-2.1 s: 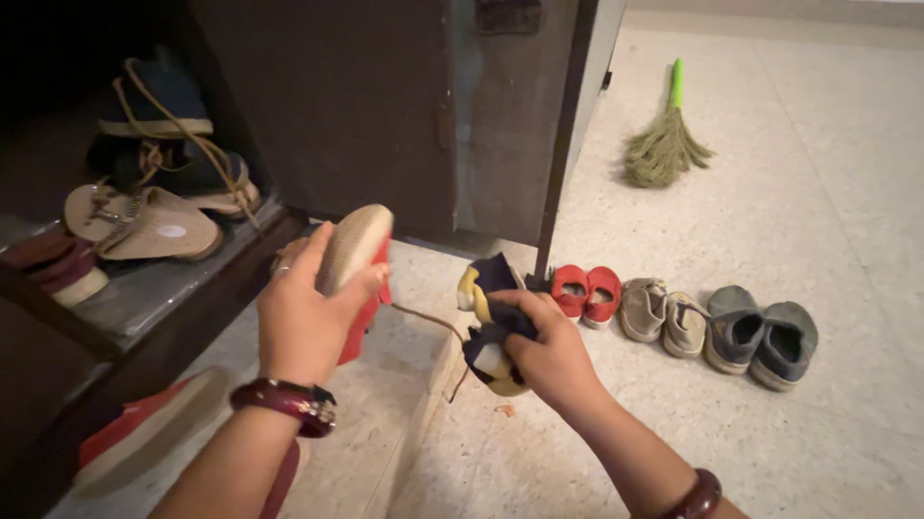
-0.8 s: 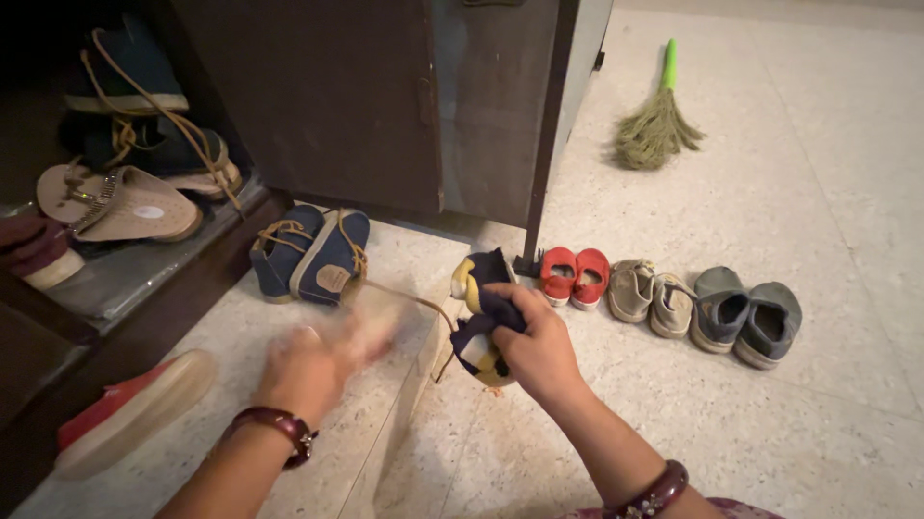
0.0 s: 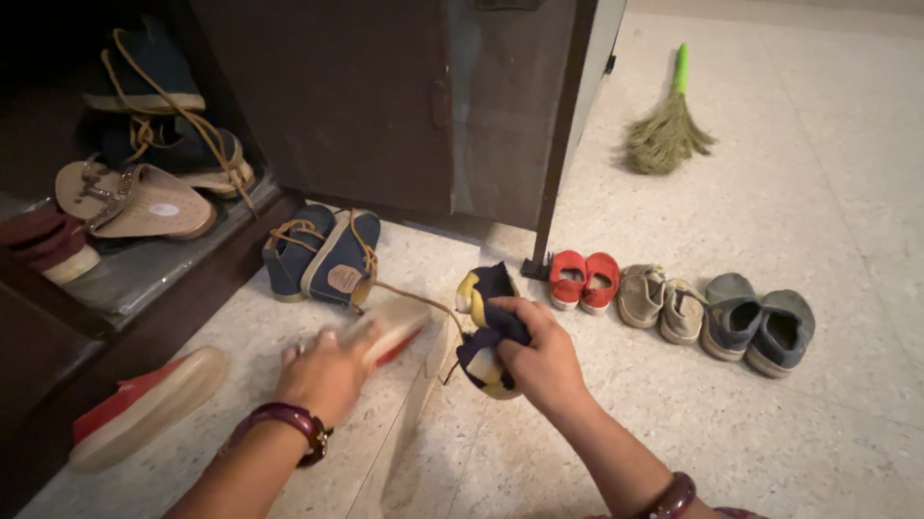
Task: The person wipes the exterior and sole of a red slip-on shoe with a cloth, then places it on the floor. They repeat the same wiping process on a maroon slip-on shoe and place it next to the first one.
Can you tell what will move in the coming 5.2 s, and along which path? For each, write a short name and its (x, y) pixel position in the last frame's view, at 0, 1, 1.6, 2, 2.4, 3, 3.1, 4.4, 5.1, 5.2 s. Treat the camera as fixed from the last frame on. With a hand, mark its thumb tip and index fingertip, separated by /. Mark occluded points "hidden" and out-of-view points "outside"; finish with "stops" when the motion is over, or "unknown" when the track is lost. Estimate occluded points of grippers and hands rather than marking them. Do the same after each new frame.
red slip-on shoe: (378, 336) (380, 308) (357, 259) (303, 227) (381, 229) (589, 252) (661, 262) outside outside outside
navy and yellow cloth: (488, 329) (425, 269) (374, 355) (362, 355) (373, 344) stops
left hand: (372, 364)/(377, 317) (365, 287)/(390, 298) (313, 266)/(349, 262) (266, 247)/(300, 235) (342, 252)/(375, 239) (528, 265)/(537, 262) (586, 274)/(569, 252) (833, 331)/(850, 259) (820, 326)/(832, 252) (791, 327)/(801, 249)
right hand: (506, 347)/(497, 305) (437, 316)/(404, 274) (392, 387)/(347, 364) (373, 357)/(366, 301) (379, 315)/(391, 248) (559, 330)/(569, 306) (614, 325)/(620, 305) outside outside outside

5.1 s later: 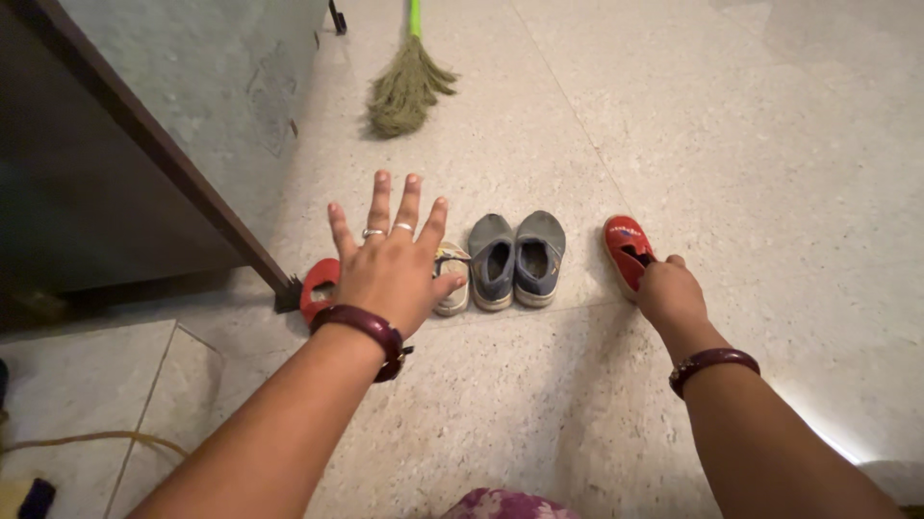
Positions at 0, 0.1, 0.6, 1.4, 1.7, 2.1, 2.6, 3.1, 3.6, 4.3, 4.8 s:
red slip-on shoe: (630, 255) (626, 255) (542, 294) stops
navy and yellow cloth: (26, 500) (26, 500) (26, 500) (26, 500) outside outside (128, 442) (143, 355) (182, 383) outside (33, 483)
left hand: (461, 282)/(446, 198) (431, 298)/(411, 209) (171, 441)/(126, 338) outside outside outside outside outside outside outside outside
right hand: (644, 284)/(652, 283) (644, 285)/(651, 281) (367, 328)/(376, 265) outside outside outside outside (44, 445)/outside (116, 437)/(52, 403) outside outside

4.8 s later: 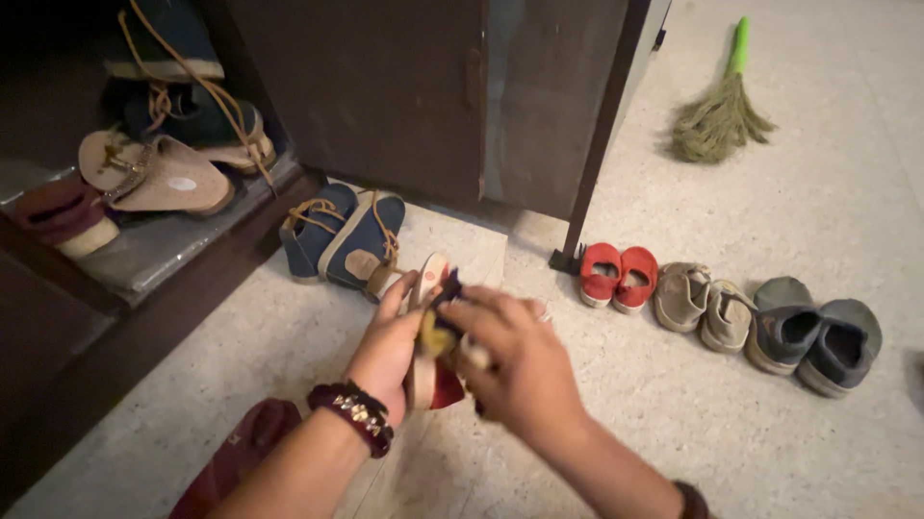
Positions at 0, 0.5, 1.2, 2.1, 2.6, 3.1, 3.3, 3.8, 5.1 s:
red slip-on shoe: (430, 334) (393, 300) (440, 363) (393, 308) (408, 327) (409, 311) (409, 327) (425, 326) (428, 323)
navy and yellow cloth: (448, 326) (444, 374) (476, 284) (476, 351) (436, 323) (494, 314) (463, 291) (492, 282) (454, 312)
left hand: (434, 297)/(426, 268) (358, 242)/(389, 230) (441, 282)/(468, 276) (359, 277)/(409, 282) (386, 284)/(429, 286) (386, 278)/(423, 281) (403, 281)/(443, 296) (411, 289)/(445, 302) (409, 290)/(448, 299)
right hand: (459, 358)/(455, 306) (454, 433)/(429, 423) (482, 343)/(474, 306) (485, 354)/(478, 332) (453, 372)/(444, 348) (494, 336)/(484, 307) (478, 340)/(460, 314) (484, 328)/(466, 316) (447, 384)/(437, 385)

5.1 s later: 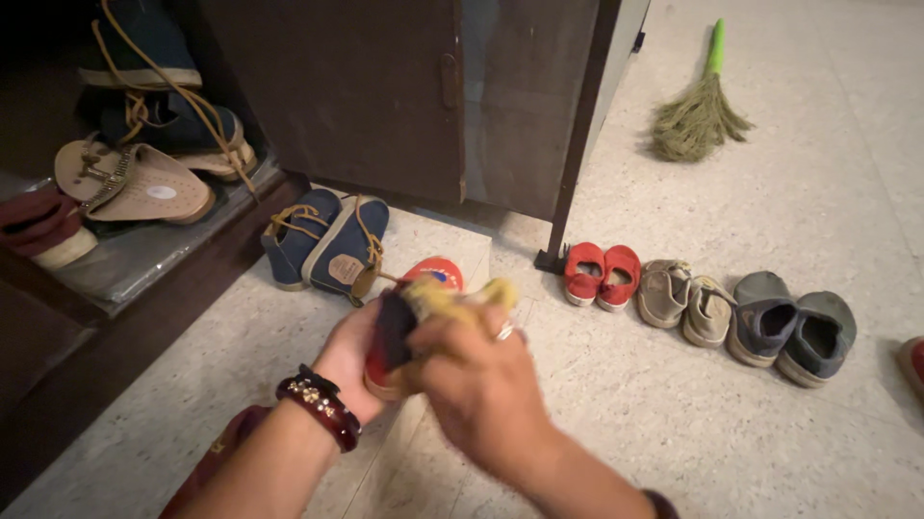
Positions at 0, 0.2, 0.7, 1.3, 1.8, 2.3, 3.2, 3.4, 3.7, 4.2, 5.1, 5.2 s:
red slip-on shoe: (407, 323) (404, 324) (424, 333) (421, 358) (426, 309) (403, 310) (433, 361) (420, 369) (446, 373) (406, 294) (442, 316) (426, 298)
navy and yellow cloth: (430, 310) (437, 314) (488, 326) (464, 287) (494, 344) (434, 391) (462, 287) (470, 292) (519, 306) (449, 382) (521, 309) (490, 320)
left hand: (389, 290)/(428, 298) (383, 288)/(427, 298) (424, 279)/(455, 297) (433, 296)/(458, 279) (386, 266)/(433, 281) (365, 266)/(405, 255) (410, 272)/(458, 294) (427, 280)/(463, 303) (466, 373)/(476, 329) (385, 272)/(413, 269) (413, 305)/(449, 304) (402, 292)/(433, 290)
right hand: (425, 383)/(415, 385) (443, 363)/(442, 367) (478, 303)/(476, 280) (462, 330)/(446, 322) (495, 306)/(479, 284) (437, 375)/(427, 343) (461, 346)/(435, 319) (450, 351)/(428, 332) (521, 300)/(503, 280) (451, 341)/(444, 323) (532, 277)/(536, 245) (498, 308)/(491, 273)

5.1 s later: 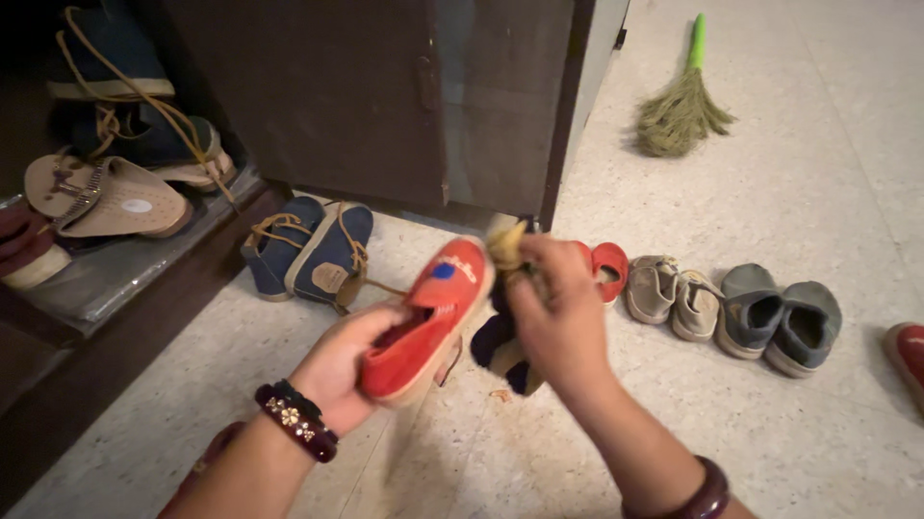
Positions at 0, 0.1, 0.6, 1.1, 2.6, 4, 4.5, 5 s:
red slip-on shoe: (429, 320) (412, 303) (407, 309) (399, 299) (428, 327) (433, 286) (389, 289) (382, 311)
navy and yellow cloth: (507, 310) (476, 323) (461, 306) (441, 316) (439, 294) (495, 363) (402, 409) (528, 334)
left hand: (399, 310)/(436, 308) (388, 297)/(419, 294) (386, 301)/(407, 289) (368, 277)/(409, 282) (414, 305)/(430, 289) (385, 273)/(430, 279) (357, 266)/(384, 271) (383, 346)/(386, 288)
right hand: (517, 278)/(520, 246) (483, 311)/(475, 275) (463, 337)/(434, 307) (453, 353)/(424, 323) (448, 330)/(430, 302) (495, 291)/(474, 278) (397, 429)/(391, 407) (525, 296)/(529, 265)

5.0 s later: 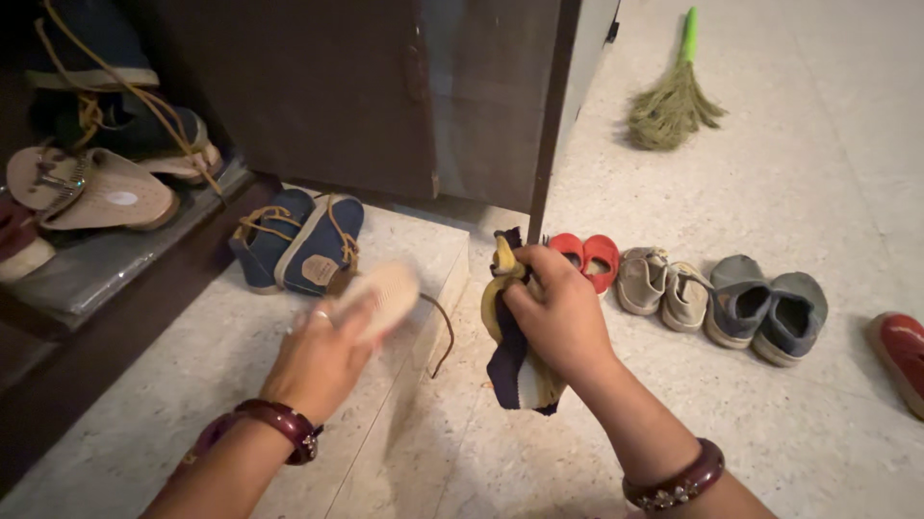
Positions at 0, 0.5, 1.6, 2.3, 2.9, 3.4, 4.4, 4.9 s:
red slip-on shoe: (372, 306) (367, 325) (383, 326) (383, 312) (392, 293) (424, 313) (386, 291) (426, 314)
navy and yellow cloth: (518, 326) (517, 334) (518, 332) (513, 335) (507, 335) (477, 308) (400, 351) (479, 319)
left hand: (374, 340)/(376, 282) (364, 351)/(364, 312) (355, 351)/(379, 309) (364, 338)/(376, 299) (360, 298)/(375, 284) (393, 292)/(426, 310) (356, 284)/(400, 291) (399, 302)/(429, 314)
right hand: (515, 288)/(519, 257) (512, 289)/(517, 260) (513, 288)/(519, 258) (508, 297)/(514, 266) (512, 299)/(514, 269) (501, 297)/(483, 265) (408, 394)/(384, 377) (486, 292)/(484, 261)

